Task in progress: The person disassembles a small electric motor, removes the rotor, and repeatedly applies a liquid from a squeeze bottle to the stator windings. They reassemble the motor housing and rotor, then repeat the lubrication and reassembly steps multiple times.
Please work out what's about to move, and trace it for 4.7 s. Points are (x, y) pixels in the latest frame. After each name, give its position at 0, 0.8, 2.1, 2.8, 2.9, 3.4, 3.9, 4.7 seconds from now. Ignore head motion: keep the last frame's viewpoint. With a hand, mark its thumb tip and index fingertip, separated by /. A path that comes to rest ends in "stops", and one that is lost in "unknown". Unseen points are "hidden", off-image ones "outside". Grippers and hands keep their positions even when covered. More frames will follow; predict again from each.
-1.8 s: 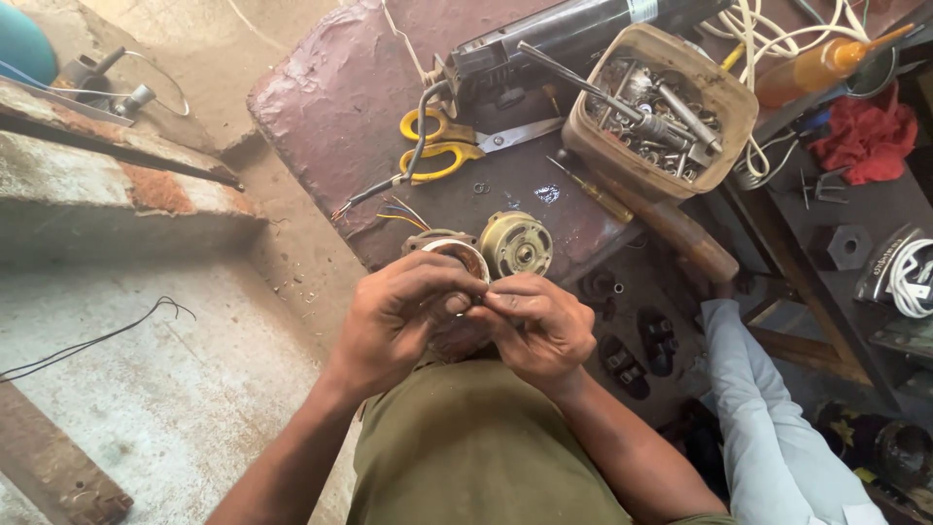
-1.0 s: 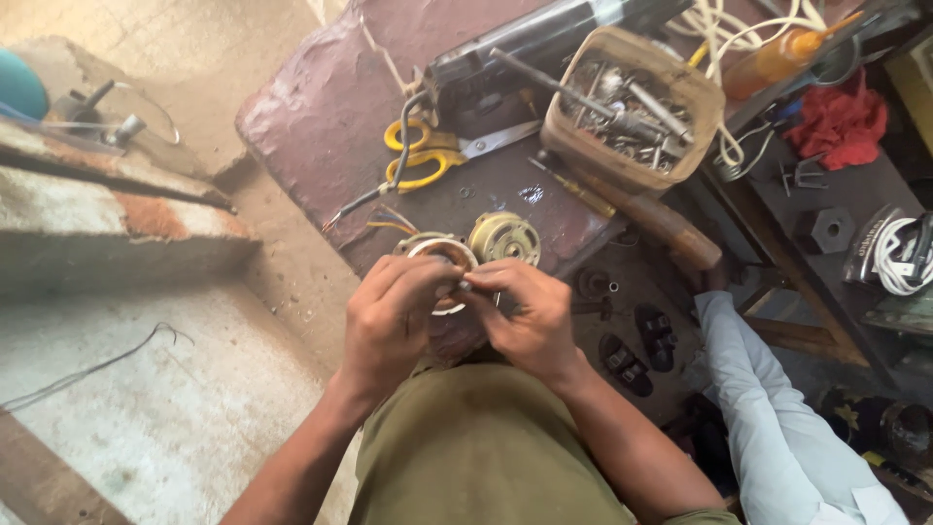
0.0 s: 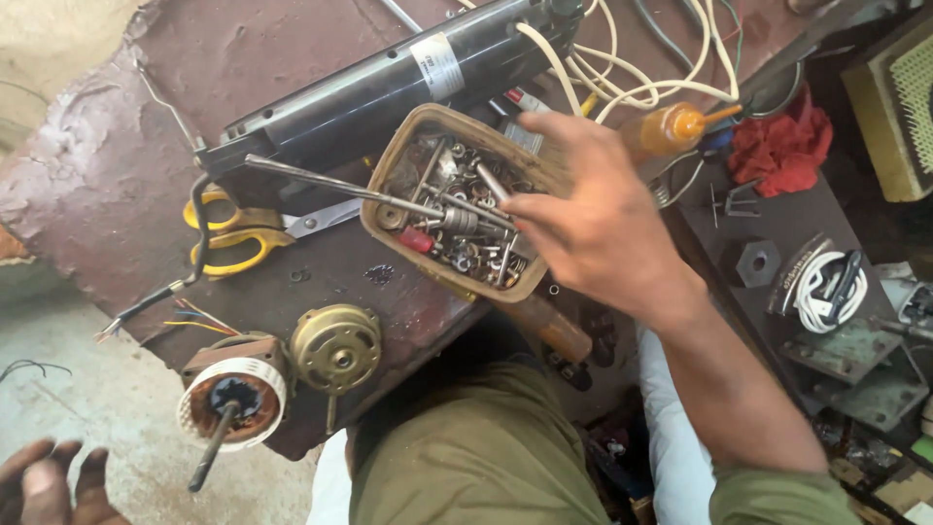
motor body with copper windings and rotor shaft: (233, 400) (233, 400) (233, 400) (233, 400) (233, 400) (233, 400) (261, 421) (264, 422)
small metal washer: hidden hidden (468, 455) (402, 510) (382, 520) (325, 493) (278, 466) (281, 461)
left hand: (40, 474)/(48, 457) (507, 414)/(480, 383) (467, 468)/(454, 446) (406, 522)/(370, 496) outside/(350, 506) (295, 524)/(234, 499) (265, 458)/(229, 426) (262, 458)/(231, 425)
right hand: (523, 231)/(513, 207) (531, 388)/(528, 373) (479, 463)/(478, 446) (417, 518)/(405, 504) outside/(382, 516) (335, 490)/(316, 478) (293, 467)/(268, 453) (291, 460)/(270, 448)

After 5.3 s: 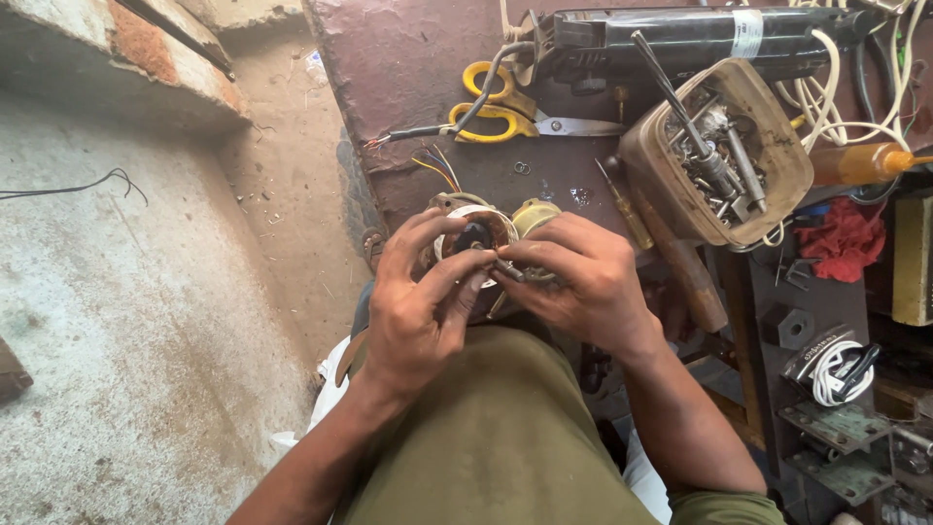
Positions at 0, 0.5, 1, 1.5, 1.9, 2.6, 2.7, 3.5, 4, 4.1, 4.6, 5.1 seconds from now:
motor body with copper windings and rotor shaft: (474, 238) (474, 238) (473, 238) (474, 237) (474, 236) (475, 235) (474, 234) (473, 235) (482, 239) (485, 243) (491, 249) (484, 251)
brass-coloured motor end cover: (536, 219) (536, 219) (536, 219) (536, 219) (536, 219) (536, 219) (536, 219) (536, 219) (536, 219) (551, 240) (579, 222) (579, 222)
orange squeeze bottle: (860, 163) (860, 163) (860, 163) (860, 163) (860, 163) (860, 163) (860, 163) (860, 163) (860, 163) (860, 163) (860, 163) outside
small metal washer: (496, 261) (494, 259) (494, 260) (490, 257) (483, 252) (481, 249) (481, 248) hidden hidden hidden hidden hidden
left hand: (481, 275)/(488, 247) (476, 273)/(482, 246) (478, 278)/(482, 249) (477, 271)/(476, 245) (471, 267)/(468, 238) (471, 262)/(472, 232) (472, 265)/(469, 233) (474, 264)/(473, 230) (494, 294)/(478, 194) (498, 300)/(482, 198) (504, 292)/(495, 204) (510, 297)/(488, 203)
right hand: (499, 274)/(503, 246) (500, 275)/(507, 242) (502, 273)/(503, 246) (500, 275)/(499, 243) (496, 271)/(495, 240) (492, 268)/(495, 237) (494, 268)/(494, 238) (505, 259)/(510, 231) (519, 287)/(599, 231) (523, 277)/(587, 211) (875, 206)/outside (932, 267)/outside

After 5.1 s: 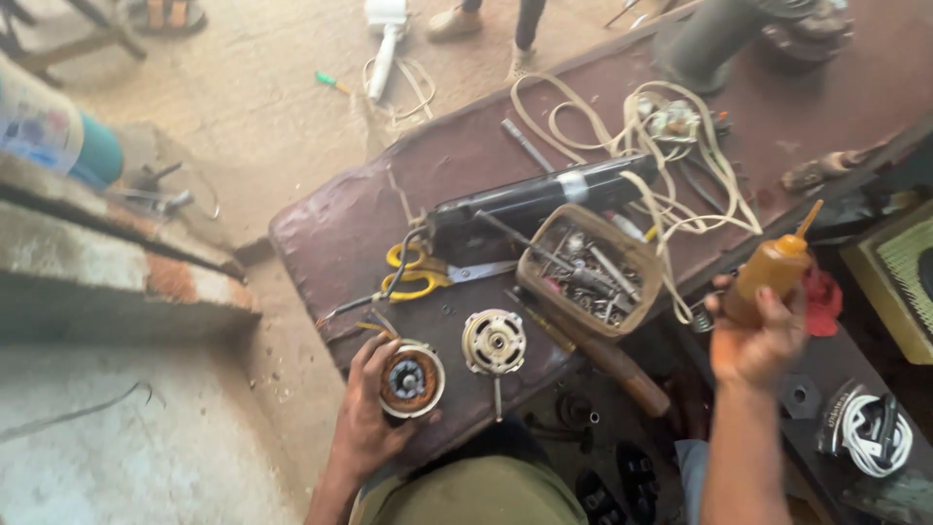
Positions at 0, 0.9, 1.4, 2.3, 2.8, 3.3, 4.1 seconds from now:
motor body with copper windings and rotor shaft: (408, 379) (397, 359) (401, 357) (398, 364) (398, 361) (401, 362) (390, 366)
brass-coloured motor end cover: (494, 343) (494, 343) (494, 343) (494, 343) (488, 331) (443, 376) (417, 357)
orange squeeze bottle: (767, 280) (440, 429) (438, 430) (717, 248) (684, 240) stops
left hand: (439, 414)/(393, 340) (423, 396)/(375, 321) (424, 395)/(377, 320) (429, 398)/(384, 324) (427, 399)/(378, 325) (410, 401)/(379, 324) (401, 396)/(381, 325)
right hand: (763, 296)/(780, 259) (457, 442)/(478, 399) (462, 438)/(484, 397) (689, 245)/(748, 221) (473, 373)/(511, 314) (398, 426)/(461, 344) (381, 396)/(417, 315)

